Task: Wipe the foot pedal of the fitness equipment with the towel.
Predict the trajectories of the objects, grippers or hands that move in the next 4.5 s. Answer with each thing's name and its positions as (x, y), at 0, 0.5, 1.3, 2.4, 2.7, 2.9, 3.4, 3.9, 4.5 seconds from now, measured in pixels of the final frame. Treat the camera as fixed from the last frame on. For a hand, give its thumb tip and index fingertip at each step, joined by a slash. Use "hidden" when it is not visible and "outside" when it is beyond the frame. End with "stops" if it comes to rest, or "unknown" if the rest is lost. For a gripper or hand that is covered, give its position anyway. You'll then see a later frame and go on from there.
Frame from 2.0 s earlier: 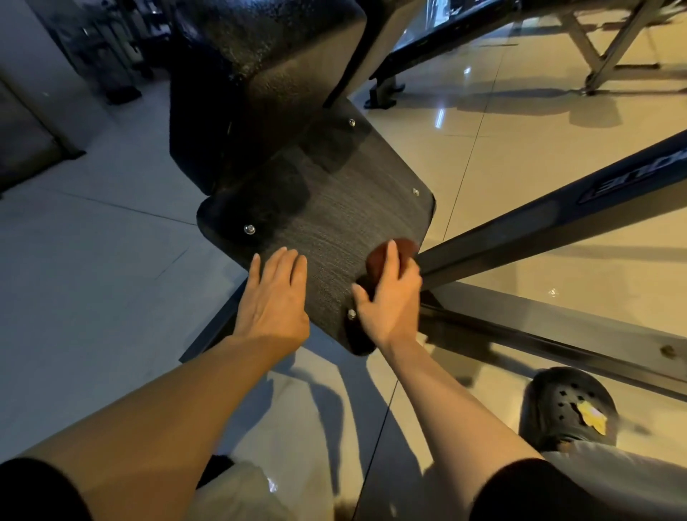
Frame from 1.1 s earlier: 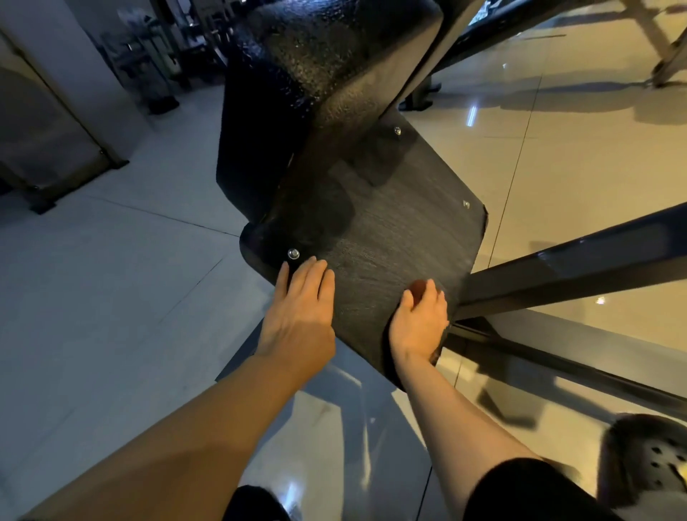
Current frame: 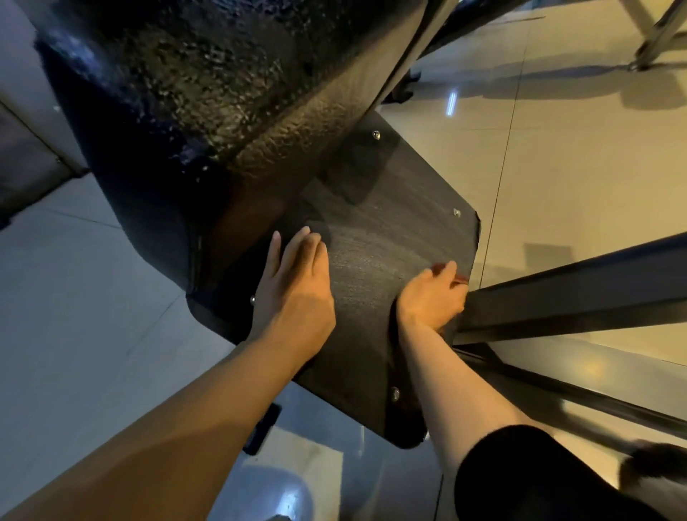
small reddish-brown towel: (447, 275) (453, 240) (397, 140) (351, 150) (459, 258) (371, 204) (445, 301) (388, 291) (389, 325)
left hand: (321, 285)/(318, 225) (342, 253)/(331, 211) (368, 229)/(355, 199) (332, 263)/(310, 236) (329, 281)/(323, 226) (294, 300)/(283, 241) (269, 381)/(261, 320) (247, 433)/(247, 355) (252, 395)/(244, 323)
right hand: (433, 275)/(453, 266) (446, 247)/(460, 237) (380, 154)/(387, 126) (332, 172)/(337, 137) (448, 267)/(463, 252) (342, 221)/(363, 193) (433, 310)/(454, 292) (373, 310)/(388, 279) (374, 344)/(394, 310)

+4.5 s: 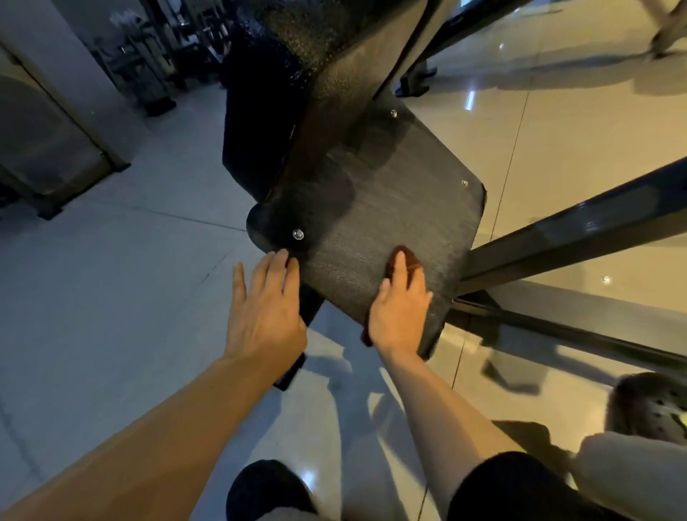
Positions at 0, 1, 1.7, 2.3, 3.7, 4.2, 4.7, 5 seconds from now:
small reddish-brown towel: (403, 265) (356, 224) (371, 238) (391, 220) (394, 163) (372, 128) (441, 146) (433, 130)
left hand: (295, 303)/(289, 247) (336, 289)/(329, 231) (323, 275)/(321, 228) (321, 284)/(321, 239) (348, 229)/(340, 186) (356, 208)/(343, 178) (369, 203)/(358, 172) (383, 213)/(376, 177)
right hand: (390, 279)/(407, 253) (346, 249)/(348, 216) (357, 237)/(377, 216) (377, 231)/(383, 210) (379, 169)/(384, 152) (350, 142)/(358, 120) (418, 143)/(433, 137) (420, 137)/(428, 121)

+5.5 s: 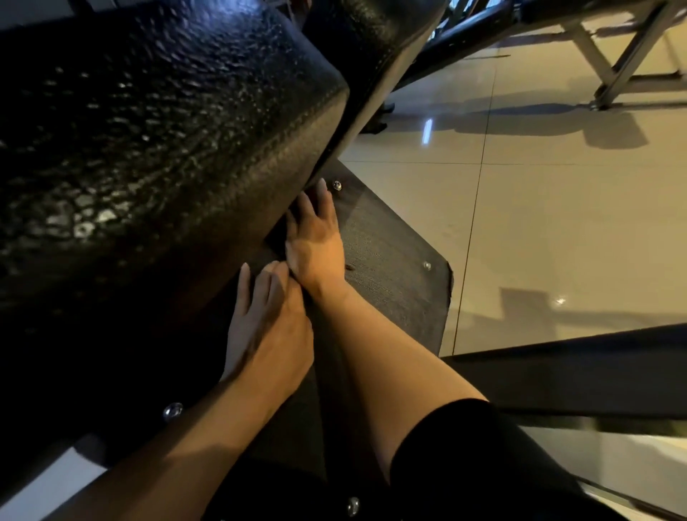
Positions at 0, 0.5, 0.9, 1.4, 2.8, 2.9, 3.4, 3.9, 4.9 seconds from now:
small reddish-brown towel: (316, 201) (355, 257) (408, 351) (266, 367) (383, 466) (398, 466) (363, 397) (271, 318) (375, 243)
left hand: (298, 328)/(276, 297) (261, 379)/(240, 308) (252, 434)/(233, 355) outside/(154, 449) outside/(163, 479) outside/(173, 483) outside/(188, 434) (222, 439)/(211, 359) (290, 329)/(273, 282)
right hand: (286, 213)/(293, 186) (332, 273)/(355, 251) (390, 361)/(405, 333) (252, 397)/(265, 342) (363, 496)/(384, 442) (374, 489)/(402, 445) (340, 428)/(352, 384) (254, 356)/(255, 309) (343, 254)/(359, 237)

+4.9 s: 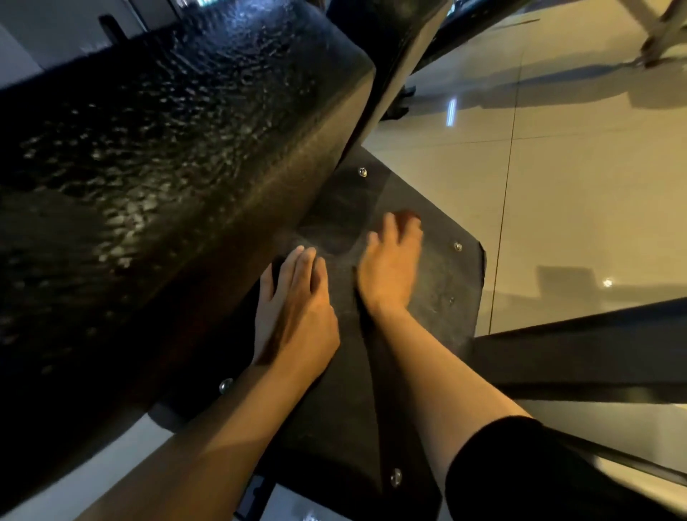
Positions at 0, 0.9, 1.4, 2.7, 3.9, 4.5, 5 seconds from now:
small reddish-brown towel: (404, 224) (428, 203) (328, 199) (240, 331) (304, 362) (340, 283) (355, 229)
left hand: (325, 311)/(307, 267) (380, 283)/(370, 232) (317, 317)/(294, 272) (218, 498)/(183, 407) (276, 478)/(253, 390) (338, 377)/(320, 304) (349, 337)/(332, 272)
right hand: (372, 238)/(387, 221) (414, 212)/(424, 194) (307, 217)/(315, 181) (224, 380)/(230, 325) (274, 385)/(273, 333) (330, 318)/(333, 280) (332, 260)/(333, 236)

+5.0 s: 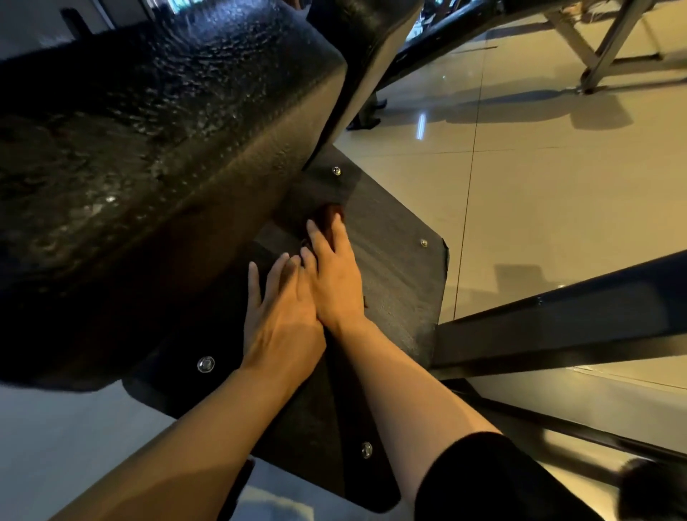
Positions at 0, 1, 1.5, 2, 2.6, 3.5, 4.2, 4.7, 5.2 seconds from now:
small reddish-brown towel: (328, 222) (402, 204) (424, 217) (441, 246) (430, 283) (301, 296) (268, 349) (404, 387) (388, 403)
left hand: (323, 323)/(306, 262) (326, 267)/(310, 230) (338, 234)/(322, 191) (355, 266)/(342, 217) (304, 325)/(294, 266) (212, 432)/(187, 357) (206, 460)/(181, 381) (255, 487)/(234, 406) (251, 520)/(228, 428)
right hand: (306, 252)/(308, 229) (380, 212)/(392, 195) (402, 225)/(410, 216) (422, 265)/(434, 248) (411, 300)/(420, 279) (267, 317)/(287, 286) (225, 367)/(234, 322) (382, 410)/(389, 378) (389, 451)/(380, 405)

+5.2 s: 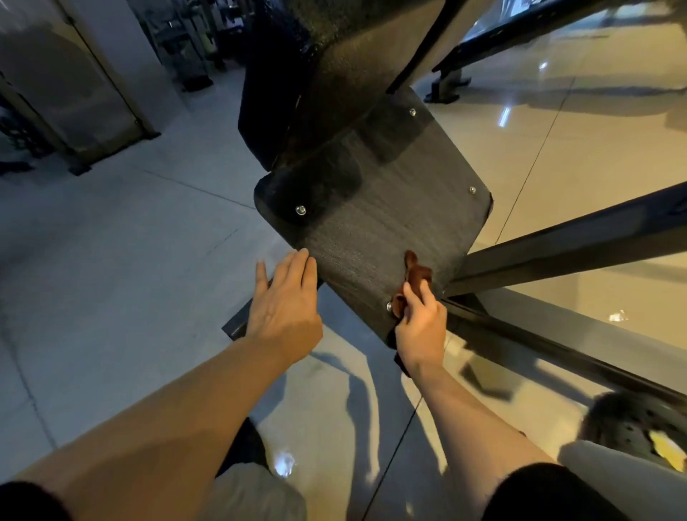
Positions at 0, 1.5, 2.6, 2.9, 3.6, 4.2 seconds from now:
small reddish-brown towel: (413, 284) (308, 220) (435, 275) (334, 202) (414, 221) (441, 206)
left hand: (313, 303)/(310, 245) (275, 232)/(276, 206) (295, 255)/(300, 219) (299, 242)/(301, 207) (322, 226)/(323, 183) (357, 194)/(355, 162)
right hand: (406, 315)/(407, 286) (272, 226)/(307, 192) (419, 266)/(442, 265) (310, 202)/(320, 171) (397, 212)/(415, 199) (424, 194)/(439, 187)

